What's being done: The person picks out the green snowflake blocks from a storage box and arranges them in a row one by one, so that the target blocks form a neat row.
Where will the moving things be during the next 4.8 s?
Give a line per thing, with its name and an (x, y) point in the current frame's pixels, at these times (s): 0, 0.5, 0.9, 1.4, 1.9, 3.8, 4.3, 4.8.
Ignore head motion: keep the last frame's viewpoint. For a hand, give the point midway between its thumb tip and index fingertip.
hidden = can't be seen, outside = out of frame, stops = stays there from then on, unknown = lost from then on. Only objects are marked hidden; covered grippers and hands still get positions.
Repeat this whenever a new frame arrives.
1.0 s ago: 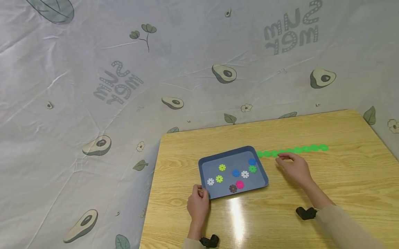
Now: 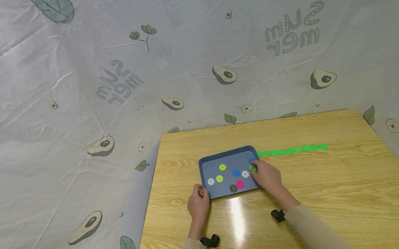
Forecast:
green snowflake block: (252, 168) (253, 168) (253, 169) (253, 170) (253, 173) hidden hidden (330, 145)

